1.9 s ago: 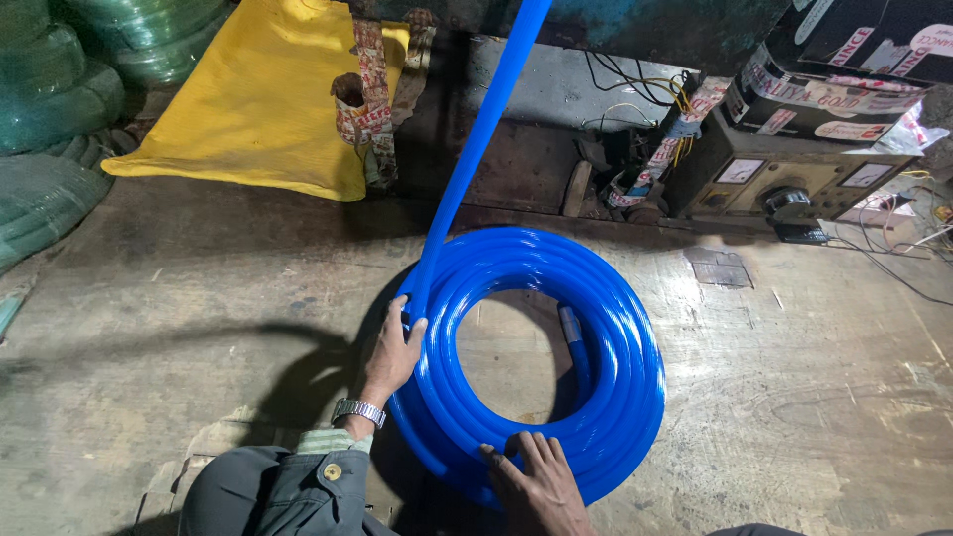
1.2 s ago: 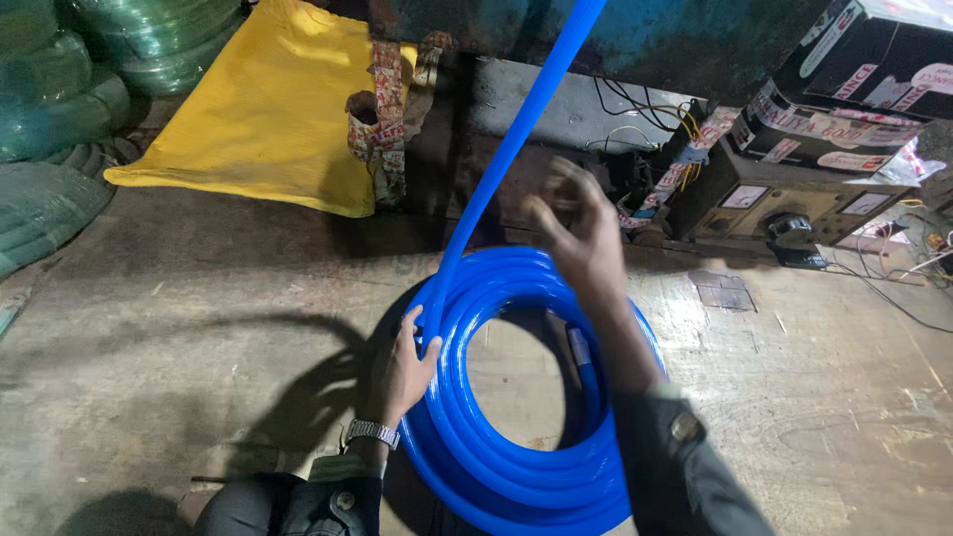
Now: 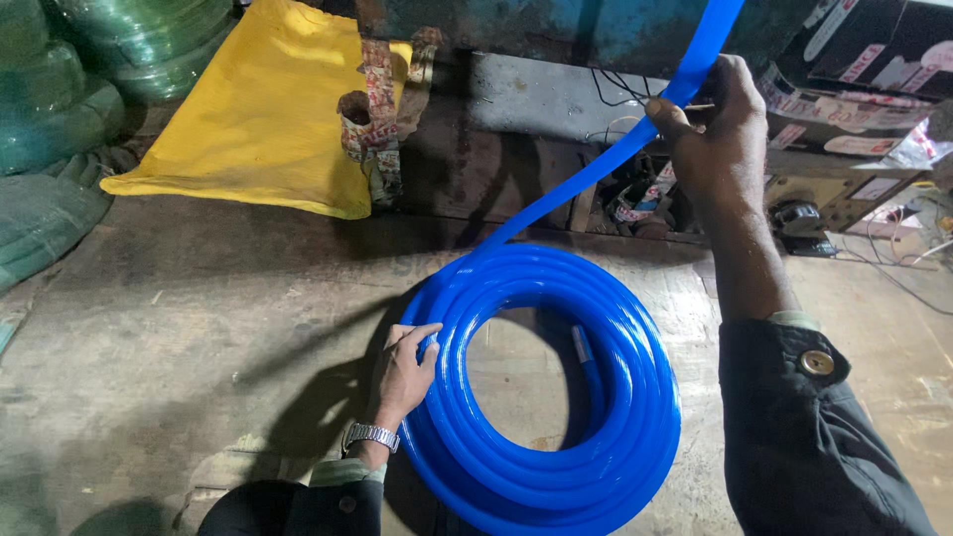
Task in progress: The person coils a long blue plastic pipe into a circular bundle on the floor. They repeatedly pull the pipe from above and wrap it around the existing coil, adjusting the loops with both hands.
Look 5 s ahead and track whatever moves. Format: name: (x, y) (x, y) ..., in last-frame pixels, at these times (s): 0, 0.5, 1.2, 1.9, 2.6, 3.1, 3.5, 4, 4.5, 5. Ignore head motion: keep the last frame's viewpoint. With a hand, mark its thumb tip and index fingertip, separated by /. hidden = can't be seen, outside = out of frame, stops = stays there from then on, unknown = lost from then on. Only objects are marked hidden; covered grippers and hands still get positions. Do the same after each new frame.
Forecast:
right hand: (652, 106)/(685, 88) (665, 153)/(700, 139) (665, 193)/(696, 165) (660, 218)/(687, 198) (666, 242)/(684, 217) (651, 255)/(669, 230) (660, 264)/(679, 243) (670, 279)/(686, 262) (658, 289)/(678, 275) (652, 301)/(675, 287)

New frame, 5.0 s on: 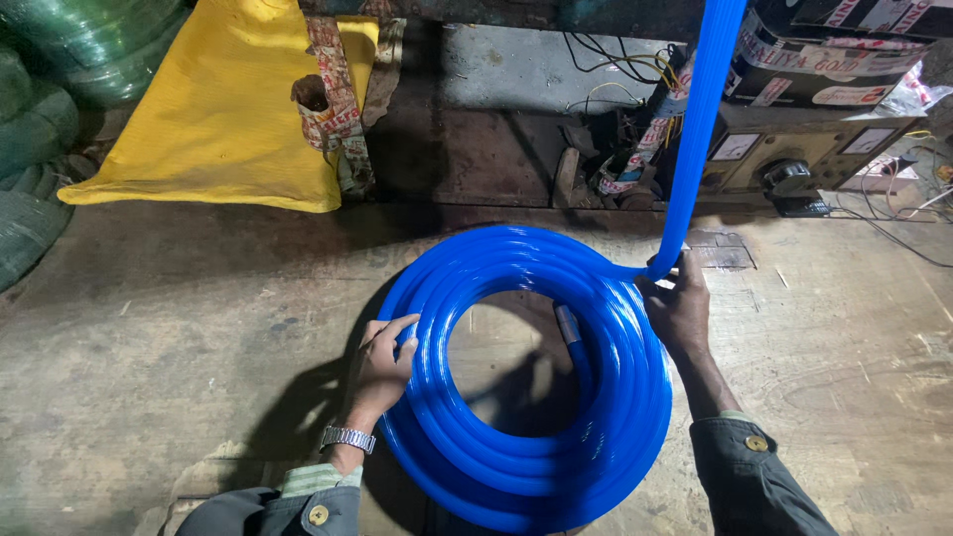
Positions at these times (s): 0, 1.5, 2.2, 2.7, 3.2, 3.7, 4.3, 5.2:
long blue plastic pipe: (518, 259) (527, 266) (526, 270) (525, 269) (526, 271) (610, 296) (578, 275) (548, 280)
left hand: (410, 340)/(418, 316) (421, 389)/(406, 345) (430, 417)/(405, 366) (432, 419)/(407, 375) (537, 380)/(529, 356) (734, 207)/(702, 172) (610, 297)/(633, 275) (636, 390)/(670, 402)
right hand: (634, 276)/(657, 260) (685, 302)/(710, 281) (676, 353)/(703, 329) (668, 360)/(700, 338) (634, 378)/(662, 353) (625, 391)/(645, 366) (657, 397)/(638, 365) (650, 377)/(671, 356)

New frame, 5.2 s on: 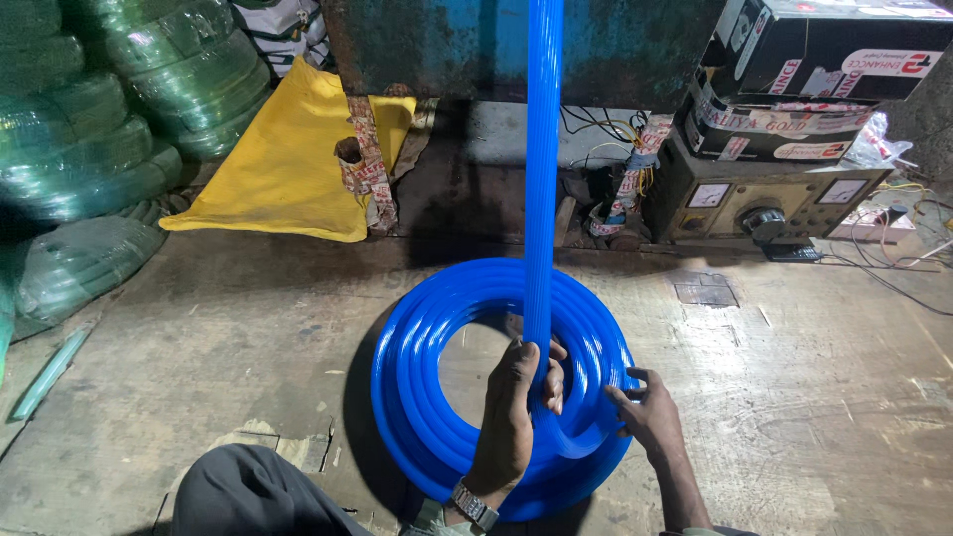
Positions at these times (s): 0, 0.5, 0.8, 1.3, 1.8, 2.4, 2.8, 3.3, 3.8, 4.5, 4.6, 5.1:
left hand: (530, 347)/(564, 364) (549, 372)/(541, 407) (537, 376)/(533, 416) (533, 392)/(536, 429) (524, 405)/(530, 444) (511, 422)/(517, 452) (494, 431)/(509, 475) (484, 438)/(497, 485) (477, 445)/(493, 477) (397, 359)/(412, 391) (382, 370)/(402, 400) (386, 379)/(408, 409)
right hand: (605, 383)/(631, 370) (613, 385)/(631, 370) (615, 385)/(634, 371) (610, 394)/(626, 372) (608, 400)/(623, 374) (607, 411)/(625, 375) (595, 435)/(626, 393) (594, 434)/(626, 393) (587, 446)/(623, 398) (557, 503)/(547, 470) (557, 504)/(547, 473) (556, 504)/(551, 478)

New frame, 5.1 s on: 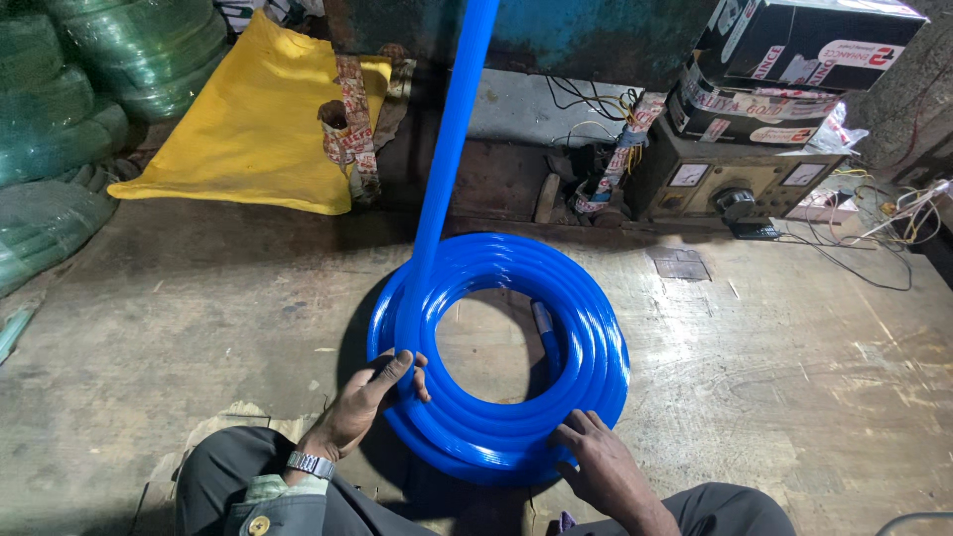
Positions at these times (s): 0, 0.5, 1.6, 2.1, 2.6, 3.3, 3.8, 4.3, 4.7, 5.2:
left hand: (407, 354)/(426, 384) (410, 354)/(427, 377) (400, 345)/(398, 334) (384, 325)/(391, 336) (386, 322)/(372, 340) (391, 322)/(386, 334) (394, 327)/(378, 311) (395, 329)/(380, 309) (394, 329)/(380, 311) (384, 315)/(389, 292)
right hand: (559, 470)/(554, 446) (553, 470)/(557, 452) (499, 473)/(490, 446) (496, 477)/(484, 459) (490, 466)/(478, 441) (458, 451)/(446, 428) (449, 445)/(434, 418) (442, 443)/(434, 420) (446, 329)/(452, 316) (474, 79)/(516, 36)

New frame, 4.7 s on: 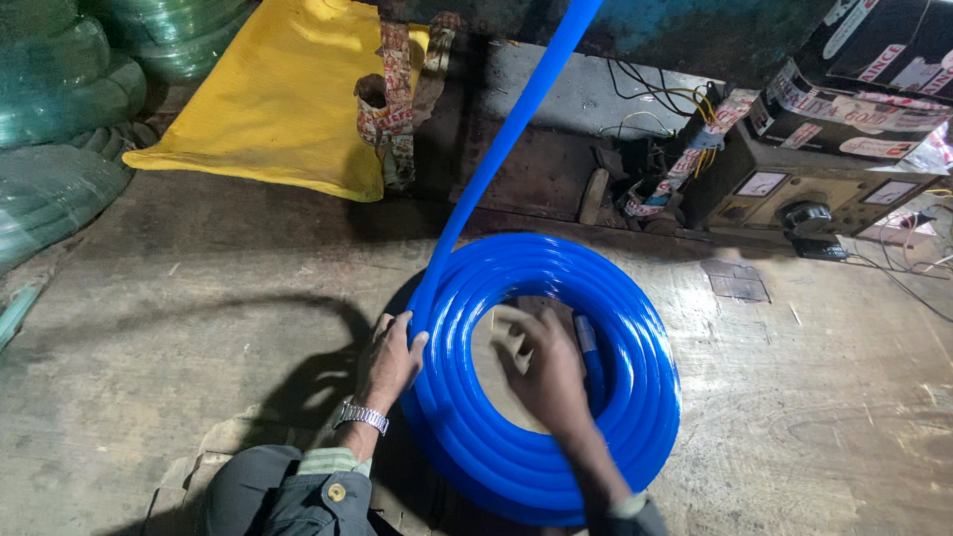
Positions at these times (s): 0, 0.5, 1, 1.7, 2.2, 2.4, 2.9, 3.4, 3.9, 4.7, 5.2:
left hand: (425, 333)/(411, 310) (416, 319)/(423, 292) (424, 323)/(425, 297) (428, 311)/(437, 294) (432, 311)/(441, 293) (430, 313)/(440, 293) (430, 313)/(438, 292) (429, 311)/(442, 293) (427, 312)/(441, 292) (418, 303)/(428, 288) (422, 301)/(425, 289)
right hand: (493, 350)/(502, 337) (562, 61)/(617, 9) (563, 53)/(588, 52) (650, 128)/(670, 106) (661, 152)/(682, 135) (656, 164)/(676, 146) (628, 183)/(650, 167) (658, 196)/(675, 180) (642, 204)/(659, 186) (649, 226)/(669, 211) (639, 236)/(662, 222)

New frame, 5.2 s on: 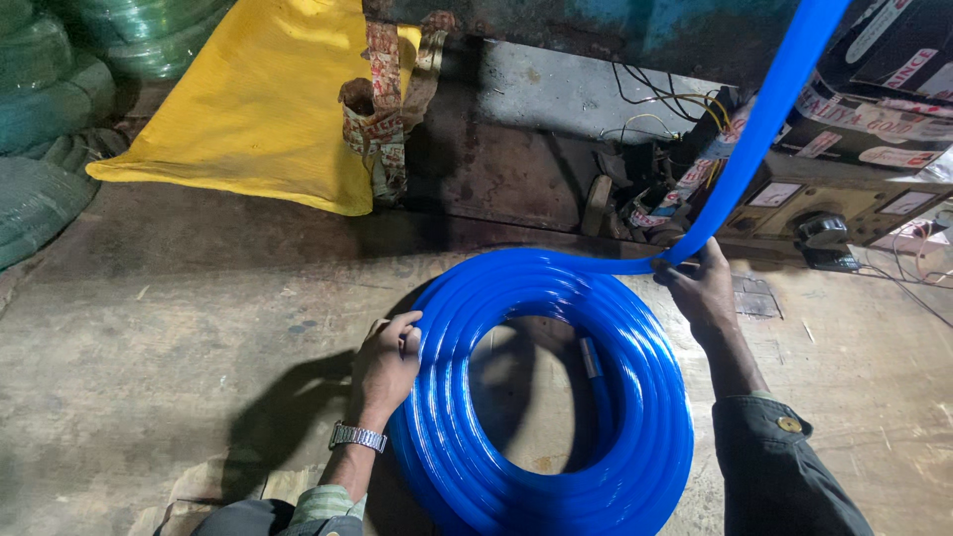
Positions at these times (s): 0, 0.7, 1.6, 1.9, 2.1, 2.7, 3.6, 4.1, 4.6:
long blue plastic pipe: (533, 283) (538, 286) (548, 290) (555, 292) stops
left hand: (415, 332)/(418, 316) (419, 354)/(405, 346) (414, 367)/(400, 342) (413, 377)/(402, 351) (417, 394)/(403, 363) (409, 406)/(398, 369) (415, 409)/(408, 374) stops
right hand: (650, 259)/(674, 243) (701, 223)/(723, 195) (719, 297)/(755, 281) (702, 314)/(731, 301) (709, 328)/(738, 317) (705, 347)/(736, 338) (700, 366)/(729, 361) (712, 366)/(746, 361) (707, 379)/(739, 379)

